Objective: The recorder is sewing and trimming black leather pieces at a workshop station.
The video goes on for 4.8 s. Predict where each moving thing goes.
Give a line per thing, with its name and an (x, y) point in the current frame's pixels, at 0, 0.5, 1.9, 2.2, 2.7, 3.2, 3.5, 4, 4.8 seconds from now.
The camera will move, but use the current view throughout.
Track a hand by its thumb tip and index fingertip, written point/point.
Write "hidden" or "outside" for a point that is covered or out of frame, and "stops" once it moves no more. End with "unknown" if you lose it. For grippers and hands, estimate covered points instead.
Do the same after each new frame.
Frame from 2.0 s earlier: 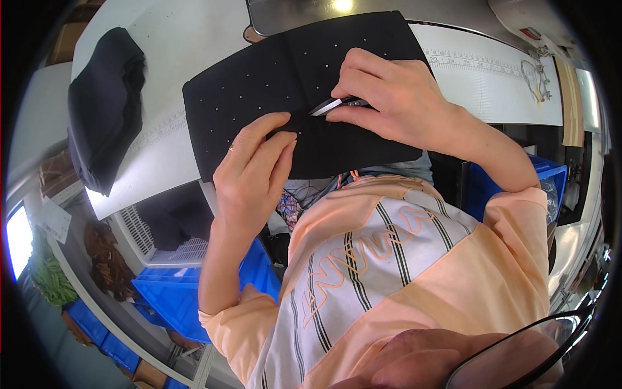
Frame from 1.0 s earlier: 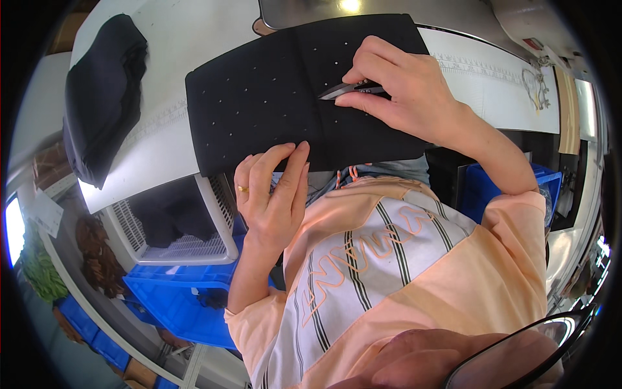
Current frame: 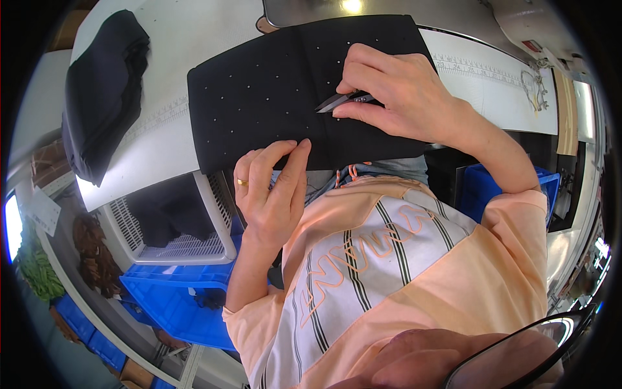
metal thread snips: (341, 99) (348, 95) (361, 103) (351, 80) (341, 92) (342, 90) (348, 84) hidden hidden
black perforated leather piece: (308, 94) (310, 93) (310, 102) (311, 101) (308, 101) (308, 101) (309, 100) (124, 266) (155, 219)
left hand: (299, 162)/(302, 143) (301, 156)/(303, 145) (333, 155)/(343, 129) (335, 158)/(346, 132) (334, 159)/(346, 133) (335, 157)/(347, 132) (335, 158)/(346, 132) (115, 305)/(114, 292) (138, 241)/(133, 234)
right hand: (343, 113)/(354, 90) (348, 108)/(360, 87) (354, 111)/(331, 98) (351, 102)/(351, 69) (344, 104)/(348, 83) (341, 101)/(347, 83) (347, 95)/(353, 77) (396, 12)/outside (394, 17)/(393, 5)

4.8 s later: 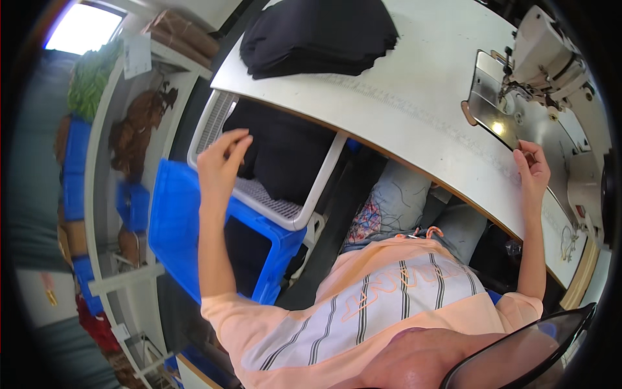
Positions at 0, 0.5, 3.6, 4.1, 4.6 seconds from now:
black perforated leather piece: (316, 29) (337, 12) (492, 108) stops
left hand: (246, 145)/(244, 138) (306, 29)/(314, 17) (477, 117)/(492, 109) stops

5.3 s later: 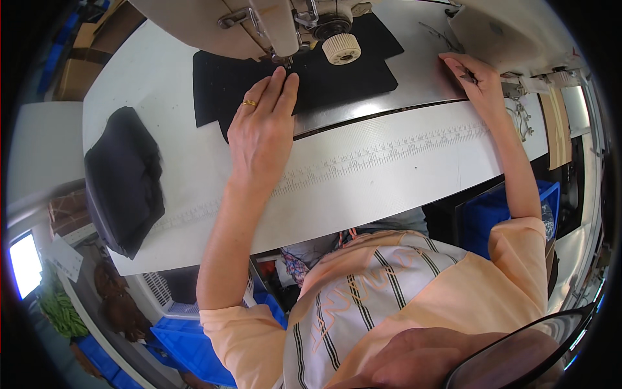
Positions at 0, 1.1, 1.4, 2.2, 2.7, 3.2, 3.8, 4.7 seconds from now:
metal thread snips: (468, 77) (362, 159) (293, 179) (296, 187) (295, 185) (305, 178) (303, 182) (326, 161)
black perforated leather piece: (294, 73) (274, 193) (272, 194) (275, 195) (275, 195) (275, 195) (275, 192) (272, 199)
left hand: (280, 112)/(291, 78) (266, 243)/(261, 241) (270, 219)/(258, 211) (266, 199)/(266, 193) (255, 214)/(259, 213) (265, 264)/(260, 256) (265, 211)/(266, 213) (261, 244)/(256, 246)
right hand: (452, 64)/(444, 55) (359, 170)/(366, 145) (298, 189)/(301, 170) (302, 197)/(304, 178) (299, 193)/(303, 177) (307, 191)/(314, 169) (307, 191)/(308, 172) (320, 174)/(332, 154)

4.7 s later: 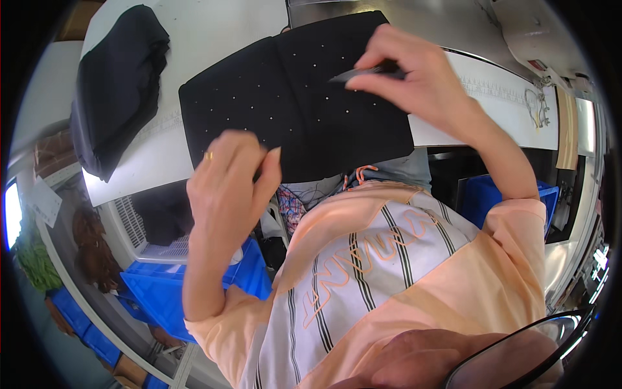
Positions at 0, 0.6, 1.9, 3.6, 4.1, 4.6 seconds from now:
metal thread snips: (364, 73) (448, 35) (315, 65) hidden hidden hidden
black perforated leather piece: (296, 100) (300, 97) (160, 211) stops
black perforated leather piece: (117, 89) (117, 89) (164, 95) (343, 4) stops
left hand: (269, 155)/(266, 153) (313, 163)/(334, 127) (204, 272)/(190, 266) (318, 24)/(338, 5) (299, 27)/outside (316, 33)/(343, 10)
right hand: (356, 84)/(372, 68) (432, 36)/(438, 32) (299, 78)/(288, 66) unknown

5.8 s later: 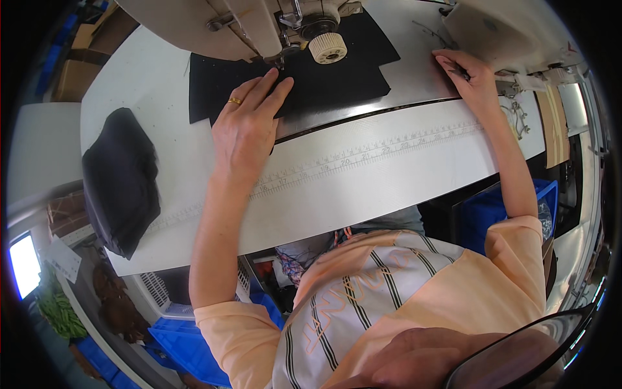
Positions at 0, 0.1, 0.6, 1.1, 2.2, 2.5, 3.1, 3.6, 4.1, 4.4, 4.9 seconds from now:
metal thread snips: (459, 70) (457, 71) (459, 67) (465, 60) (305, 191) (312, 152) (322, 126) (428, 54) (462, 82) (395, 173) (303, 214)
black perforated leather piece: (287, 72) (288, 71) (287, 109) (289, 191) (285, 194) (286, 196) (301, 201) (306, 198) (306, 195) (254, 167) (256, 174)
black thread strand: hidden hidden hidden hidden hidden (314, 172) hidden hidden (406, 72) stops
left hand: (271, 118)/(287, 79) (272, 118)/(287, 79) (272, 161)/(280, 128) (291, 244)/(292, 226) (293, 243)/(296, 224) (298, 245)/(298, 226) (302, 246)/(305, 231) (291, 254)/(296, 240) (278, 231)/(292, 202) (233, 188)/(250, 178) (239, 195)/(253, 183)
right hand: (445, 65)/(437, 50) (444, 66)/(436, 51) (445, 63)/(437, 49) (448, 53)/(443, 42) (310, 172)/(287, 176) (310, 188)/(317, 186) (301, 160)/(309, 161) (407, 58)/(411, 57) (438, 70)/(421, 52) (377, 156)/(351, 149) (310, 190)/(295, 185)

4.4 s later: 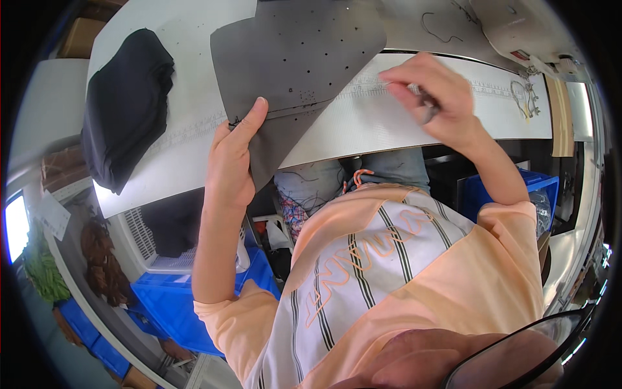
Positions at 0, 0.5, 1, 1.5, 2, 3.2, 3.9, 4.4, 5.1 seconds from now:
metal thread snips: (427, 101) (326, 138) (401, 84) (458, 67) (480, 101) hidden hidden hidden (418, 34)
black perforated leather piece: (282, 83) (284, 88) (285, 90) (275, 93) (326, 125) (329, 20) stops
left hand: (257, 98)/(273, 97) (264, 103)/(277, 101) (262, 104)/(275, 104) (262, 126)/(261, 112) (314, 186)/(321, 157) (315, 43)/(321, 22) stops
right hand: (408, 87)/(388, 68) (335, 115)/(322, 105) (371, 96)/(370, 83) (429, 58)/(432, 53) (453, 82)/(437, 62) unknown

